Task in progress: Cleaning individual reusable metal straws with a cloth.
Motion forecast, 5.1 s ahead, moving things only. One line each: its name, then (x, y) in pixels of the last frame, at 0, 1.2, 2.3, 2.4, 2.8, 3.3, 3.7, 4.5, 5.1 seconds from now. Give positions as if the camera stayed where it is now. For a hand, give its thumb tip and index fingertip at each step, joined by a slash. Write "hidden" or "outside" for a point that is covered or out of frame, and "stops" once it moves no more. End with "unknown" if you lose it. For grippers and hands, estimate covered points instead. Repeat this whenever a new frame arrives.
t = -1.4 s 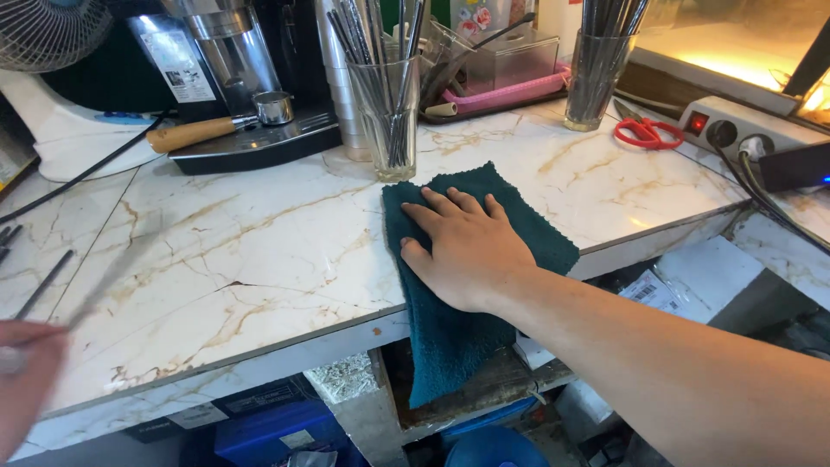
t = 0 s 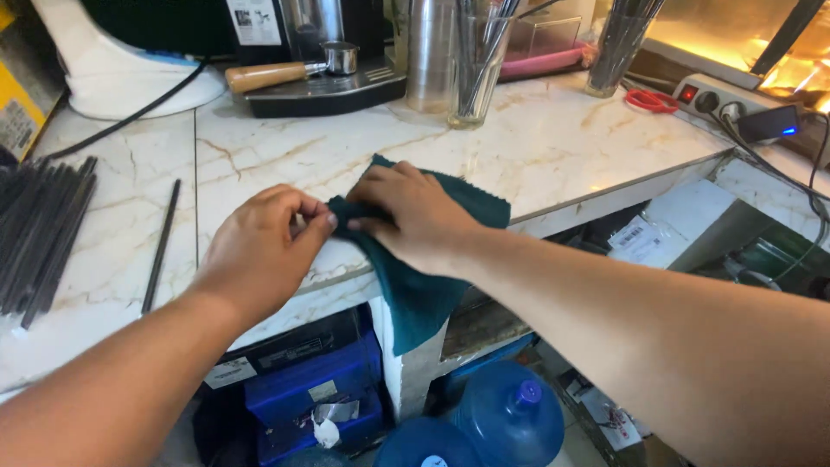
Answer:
dark teal cloth: (421, 253) (417, 258) (409, 260) (412, 249) (433, 245) (471, 232) (451, 237) (481, 228) (441, 240)
dark metal straw: (340, 223) (336, 229) (330, 233) (331, 235) (348, 229) (375, 219) (363, 230) (380, 216) (359, 230)
left hand: (332, 224)/(321, 229) (324, 237)/(310, 244) (324, 241)/(313, 244) (327, 240)/(315, 245) (333, 240)/(323, 242) (346, 244)/(334, 243) stops
right hand: (353, 228)/(348, 206) (363, 225)/(345, 193) (350, 218)/(333, 187) (360, 219)/(339, 188) (363, 205)/(351, 174) (400, 191)/(383, 165) (386, 218)/(360, 189) (411, 196)/(390, 166) (374, 216)/(349, 186)

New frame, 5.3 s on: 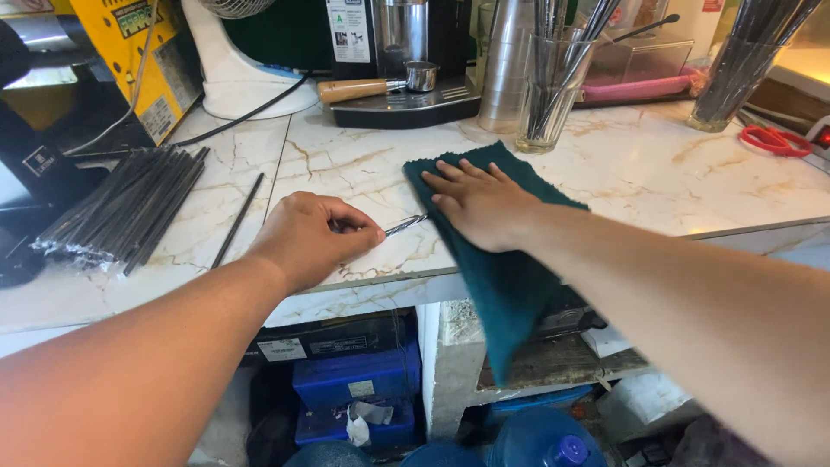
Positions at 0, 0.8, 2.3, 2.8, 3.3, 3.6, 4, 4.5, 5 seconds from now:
dark teal cloth: (503, 246) (467, 251) (488, 244) (462, 250) (497, 247) (461, 249) (490, 250) (512, 244) (495, 248)
dark metal straw: (406, 223) (391, 229) (406, 225) (389, 231) (409, 223) (388, 232) (408, 226) (420, 221) (408, 222)
right hand: (436, 198)/(427, 172) (401, 207)/(397, 176) (426, 202)/(419, 175) (399, 218)/(390, 187) (431, 195)/(430, 166) (402, 216)/(393, 187) (426, 201)/(425, 171) (451, 198)/(446, 171) (433, 210)/(421, 181)

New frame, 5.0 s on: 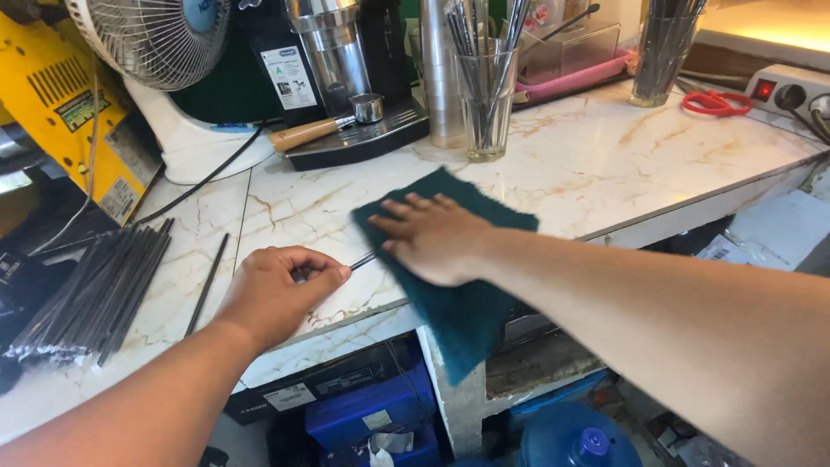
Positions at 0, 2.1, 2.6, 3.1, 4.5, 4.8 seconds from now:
dark teal cloth: (454, 270) (474, 254) (475, 238) (476, 240) (344, 268) (291, 306)
dark metal straw: (207, 284) (207, 284) (207, 284) hidden (247, 289) (232, 286)
left hand: (345, 276)/(339, 280) (266, 16)/(269, 31) unknown
right hand: (385, 245)/(373, 217) (411, 231)/(409, 220) (416, 220)/(415, 210) (413, 221)/(413, 210) (256, 244)/(253, 217) (209, 297)/(201, 267)

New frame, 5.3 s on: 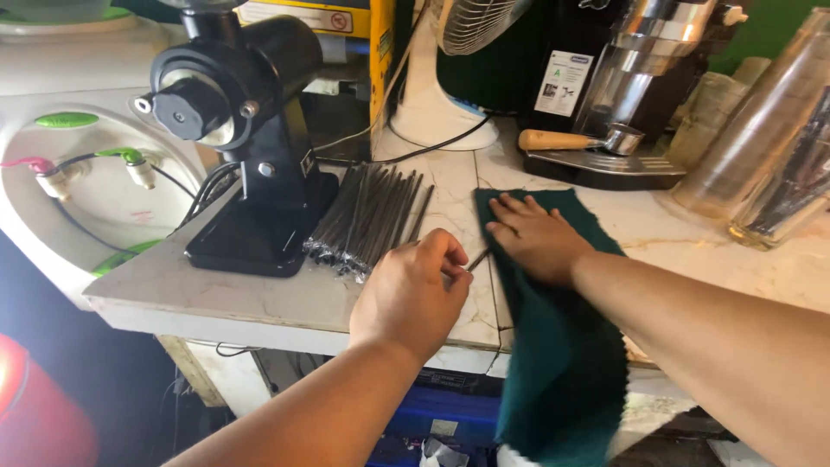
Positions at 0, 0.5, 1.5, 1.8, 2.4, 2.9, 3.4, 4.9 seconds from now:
dark teal cloth: (560, 318) (629, 343) (716, 309) (721, 310) (732, 317) (736, 333) (724, 346) (712, 353)
dark metal straw: (477, 259) (507, 271) (619, 14) (772, 53) (768, 121) hidden hidden hidden
left hand: (464, 275)/(456, 261) (474, 285)/(473, 278) (503, 60)/(493, 56) (475, 130)/(469, 125) (799, 71)/(784, 68) (704, 147)/(686, 125) (415, 268)/(394, 268) (504, 285)/(513, 278)
right hand: (491, 230)/(492, 203) (566, 278)/(559, 243) (664, 282)/(645, 244) (681, 288)/(657, 251) (700, 295)/(667, 255) (698, 304)/(668, 260) (657, 293)/(632, 257) (683, 253)/(662, 243)

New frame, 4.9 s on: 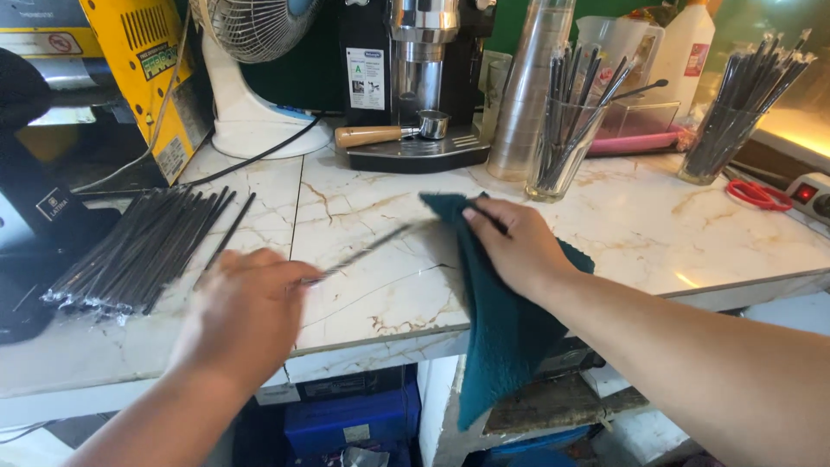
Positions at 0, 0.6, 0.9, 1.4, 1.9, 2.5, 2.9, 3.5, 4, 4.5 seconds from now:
dark teal cloth: (506, 305) (475, 299) (475, 300) (495, 299) (471, 298) (446, 298) (514, 302) (604, 289) (615, 284) (614, 283)
dark metal straw: (361, 253) (390, 272) (389, 272) (399, 269) (386, 273) (360, 258) (399, 249) (469, 128) (577, 82) hidden
left hand: (301, 289)/(315, 280) (373, 276)/(354, 240) (364, 277)/(357, 243) (360, 278)/(357, 240) (360, 274)/(354, 247) (357, 267)/(348, 246) (357, 251)/(336, 240) (393, 143)/(368, 122) (578, 37)/(577, 20) (275, 228)/(239, 215)
right hand: (464, 221)/(456, 215) (407, 276)/(401, 238) (413, 247)/(416, 216) (434, 247)/(426, 219) (411, 263)/(401, 230) (380, 277)/(376, 255) (455, 253)/(459, 244) (559, 236)/(556, 229) (569, 234)/(562, 228) (571, 232)/(560, 227)

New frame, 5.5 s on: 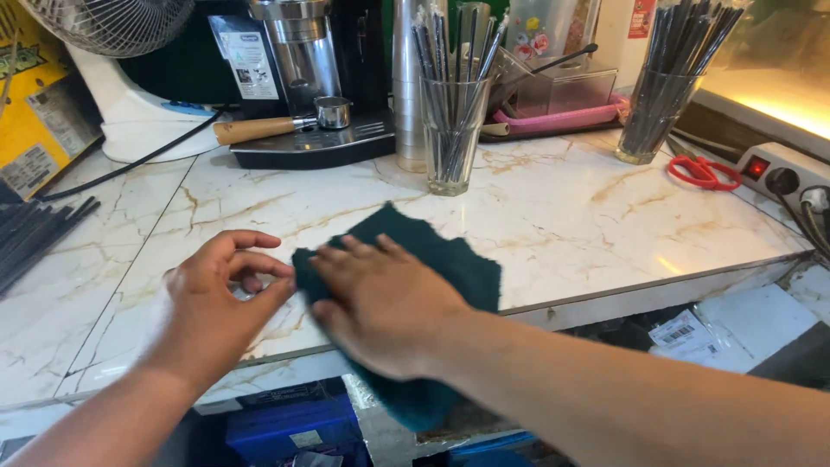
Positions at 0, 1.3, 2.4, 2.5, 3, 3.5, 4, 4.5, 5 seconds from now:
dark teal cloth: (409, 311) (349, 300) (377, 310) (344, 312) (369, 310) (375, 298) (415, 267) (575, 249) (369, 336)
dark metal straw: (293, 280) (266, 285) (289, 280) (272, 282) (290, 269) (330, 189) (440, 148) (417, 253) (404, 189)
left hand: (298, 283)/(279, 254) (243, 276)/(235, 223) (243, 280)/(234, 243) (245, 280)/(235, 243) (248, 266)/(239, 248) (296, 247)/(305, 267) (374, 275)/(385, 239) (377, 303)/(377, 311) (347, 288)/(359, 334)
right hand: (322, 305)/(321, 258) (273, 309)/(279, 258) (307, 282)/(324, 232) (272, 297)/(288, 245) (308, 268)/(317, 246) (347, 218)/(358, 209) (422, 195)/(424, 184) (626, 107)/(565, 136) (398, 223)/(357, 272)

